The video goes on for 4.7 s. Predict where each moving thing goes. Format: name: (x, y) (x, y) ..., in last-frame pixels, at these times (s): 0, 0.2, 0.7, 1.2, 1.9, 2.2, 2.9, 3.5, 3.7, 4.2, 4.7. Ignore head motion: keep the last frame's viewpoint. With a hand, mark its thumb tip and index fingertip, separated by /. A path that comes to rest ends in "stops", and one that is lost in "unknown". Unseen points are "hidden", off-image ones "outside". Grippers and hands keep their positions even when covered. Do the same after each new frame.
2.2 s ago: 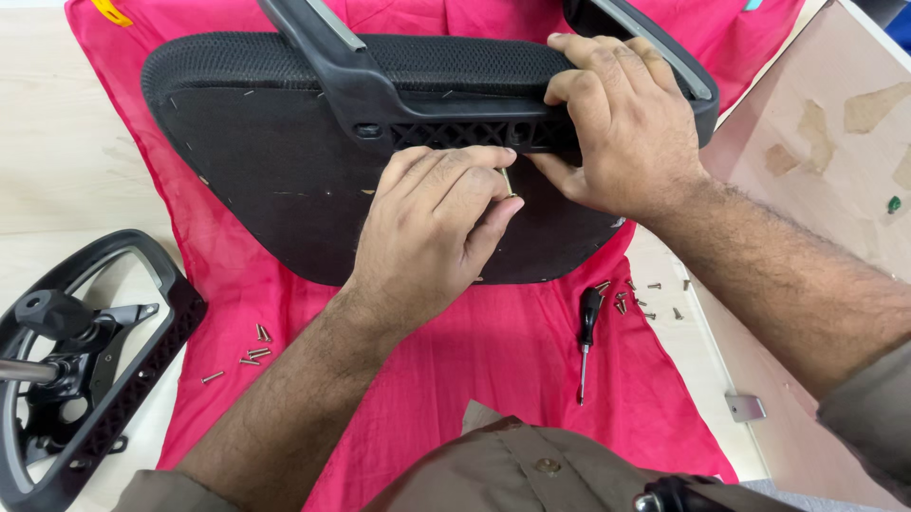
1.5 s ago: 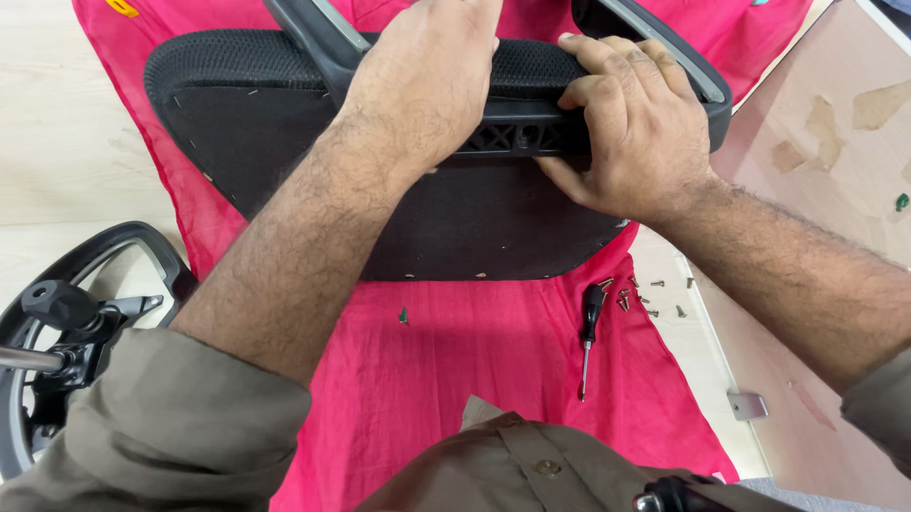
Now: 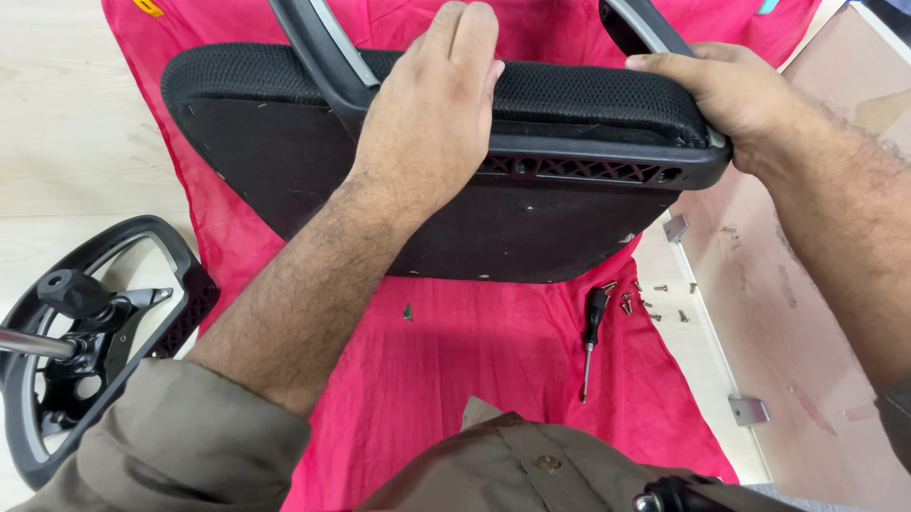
black padded chair seat: (441, 206) (443, 208) (442, 214) (443, 214) (462, 206) (465, 211) (467, 210) (416, 196) (418, 194) (409, 196) (380, 187)
black armrest with silver trim: (544, 156) (542, 161) (550, 156) (551, 152) (549, 166) (559, 162) (560, 158) (560, 154) (565, 156) stops
brass screw: hidden (477, 63) hidden hidden hidden hidden hidden (559, 176) (552, 170) (553, 178) (549, 180)
left hand: (499, 64)/(485, 34) (486, 70)/(474, 51) (487, 84)/(481, 52) (494, 88)/(485, 59) (497, 48)/outside (506, 42)/(504, 4) (506, 46)/(504, 1) (544, 200)/(556, 188) (547, 198)/(549, 194) (551, 173)/(539, 172) (553, 193)/(525, 47)
right hand: (643, 62)/(640, 84) (642, 63)/(642, 75) (651, 52)/(656, 61) (648, 46)/(645, 42) (666, 25)/(668, 30) (578, 200)/(592, 49) (550, 187)/(577, 76) (567, 184)/(575, 76) (551, 179)/(572, 71) (547, 180)/(576, 78) (557, 188)/(576, 82)

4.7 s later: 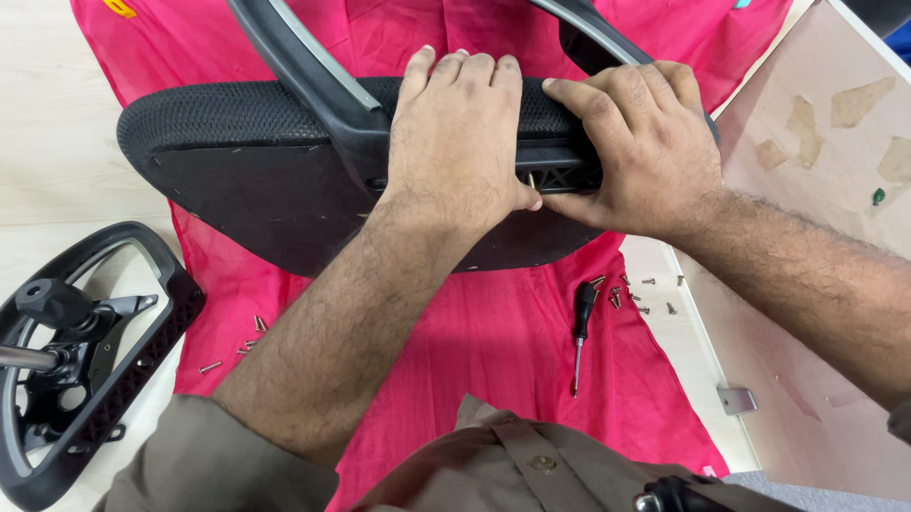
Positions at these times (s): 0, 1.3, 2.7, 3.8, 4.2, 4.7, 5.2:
black padded chair seat: (363, 192) (371, 196) (363, 196) (354, 207) (345, 194) (343, 173) (353, 183)
black-handled screwdriver: (581, 330) (581, 330) (581, 330) (579, 338) (602, 305) (649, 366) (621, 317)
left hand: (537, 195)/(506, 49) (533, 191)/(510, 77) (538, 194)/(520, 94) (528, 202)/(513, 99) (521, 190)/(508, 82) (521, 188)/(515, 86) (523, 194)/(515, 89)
right hand: (541, 190)/(557, 85) (543, 193)/(565, 105) (569, 218)/(601, 138) (575, 311)/(590, 314) (607, 285)/(615, 289) (681, 375)/(655, 381) (646, 345)/(623, 341)

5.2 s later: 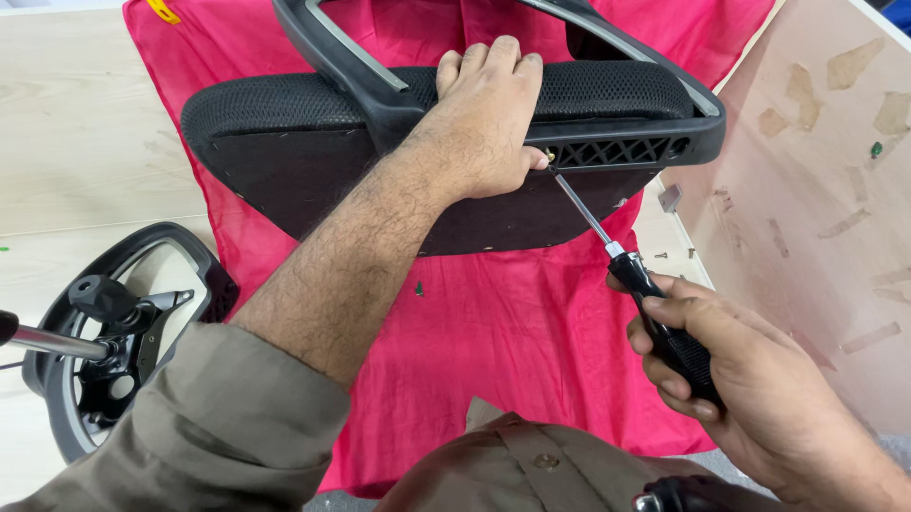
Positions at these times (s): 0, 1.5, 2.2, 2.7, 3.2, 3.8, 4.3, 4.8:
black padded chair seat: (373, 159) (374, 165) (398, 183) (396, 186) (400, 182) (405, 187) stops
black armrest with silver trim: (564, 141) (571, 142) (577, 137) stops
brass screw: (549, 155) (558, 155) (563, 158) (571, 150) stops
black-handled screwdriver: (638, 284) (626, 284) (622, 282) (628, 269) (625, 269) (615, 276) (613, 267) (623, 268)
left hand: (539, 166)/(530, 62) (545, 166)/(531, 64) (523, 154)/(544, 48) (525, 136)/(546, 52) (525, 135)/(542, 48) (523, 150)/(540, 58) (524, 145)/(541, 58) (525, 147)/(534, 58)
right hand: (665, 306)/(641, 305) (640, 290)/(631, 294) (640, 293)/(621, 308) (633, 295)/(628, 294) (654, 273)/(613, 281) (604, 287)/(598, 292) (628, 279)/(605, 297) (623, 280)/(621, 287)

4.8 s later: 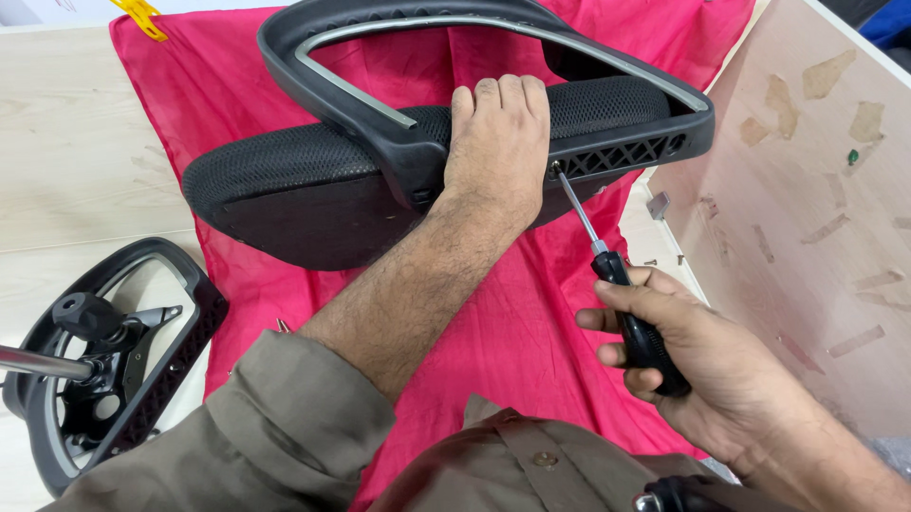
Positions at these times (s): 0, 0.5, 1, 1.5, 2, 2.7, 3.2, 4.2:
black padded chair seat: (396, 210) (362, 196) (435, 175) (430, 176) (430, 176) (433, 174) (442, 175) (366, 153)
black armrest with silver trim: (569, 154) (548, 147) (515, 100) (513, 100) (515, 100) (518, 97) (520, 100) (528, 104)
brass screw: (557, 166) (535, 160) (502, 113) (500, 114) (501, 114) (504, 114) (504, 113) (511, 117)
black-handled screwdriver: (613, 279) (598, 267) (562, 213) (543, 217) (550, 221) (553, 221) (547, 214) (540, 223)
left hand: (513, 165)/(518, 82) (491, 151)/(503, 98) (459, 124)/(473, 61) (463, 131)/(470, 57) (466, 128)/(471, 57) (469, 126)/(475, 50) (473, 133)/(475, 59) (475, 128)/(484, 60)
right hand: (615, 291)/(613, 297) (623, 264)/(575, 277) (563, 216)/(558, 221) (556, 226)/(527, 240) (561, 232)/(536, 242) (564, 230)/(536, 238) (564, 222)/(527, 236) (533, 214)/(513, 238)

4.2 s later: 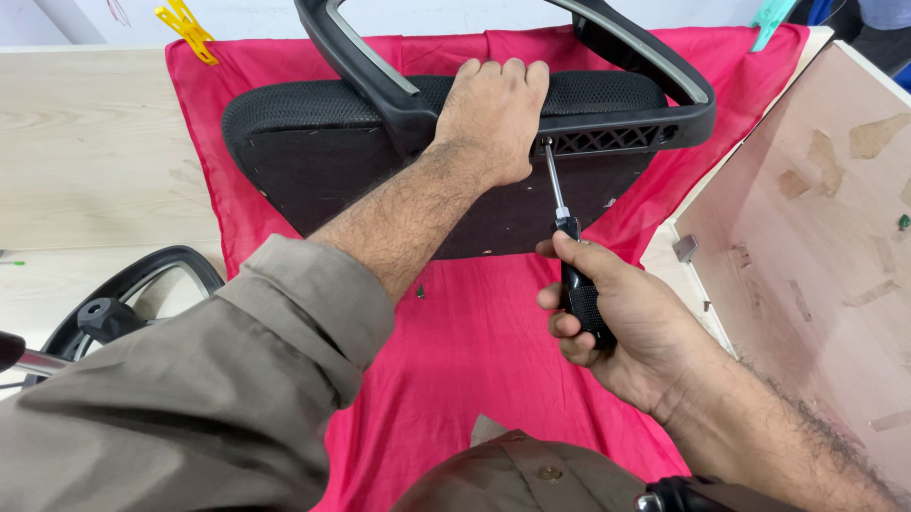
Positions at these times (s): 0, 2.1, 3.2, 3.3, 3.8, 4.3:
black padded chair seat: (406, 171) (470, 198) (476, 196) stops
black-handled screwdriver: (569, 242) (582, 364) (594, 392) stops
left hand: (509, 151)/(521, 90) (512, 158)/(515, 100) (520, 159)/(513, 113) stops
right hand: (563, 233)/(543, 255) (554, 385)/(595, 359) (582, 427)/(579, 408) (585, 432)/(581, 412) (635, 430)/(647, 417) (552, 459)/(523, 417)

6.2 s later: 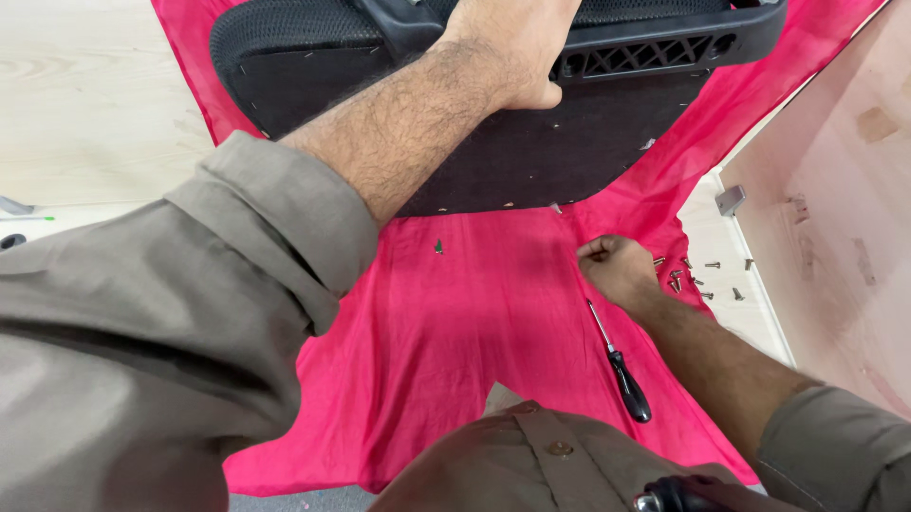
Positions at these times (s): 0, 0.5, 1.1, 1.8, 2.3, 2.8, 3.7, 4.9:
black padded chair seat: hidden (495, 130) (506, 150) (507, 135) (490, 135) (496, 139) stops
black armrest with silver trim: hidden (594, 50) (607, 66) (602, 53) (592, 58) (595, 54) (594, 57) (592, 63)
brass screw: (558, 209) (558, 209) hidden hidden (581, 64) (582, 62) (584, 58) (577, 75)
right hand: (584, 259)/(583, 256) (625, 242)/(631, 236) (639, 232)/(641, 229) (636, 213)/(634, 208) (583, 104)/(576, 83) (580, 93)/(577, 82) (580, 92)/(608, 3) (628, 155)/(655, 161)

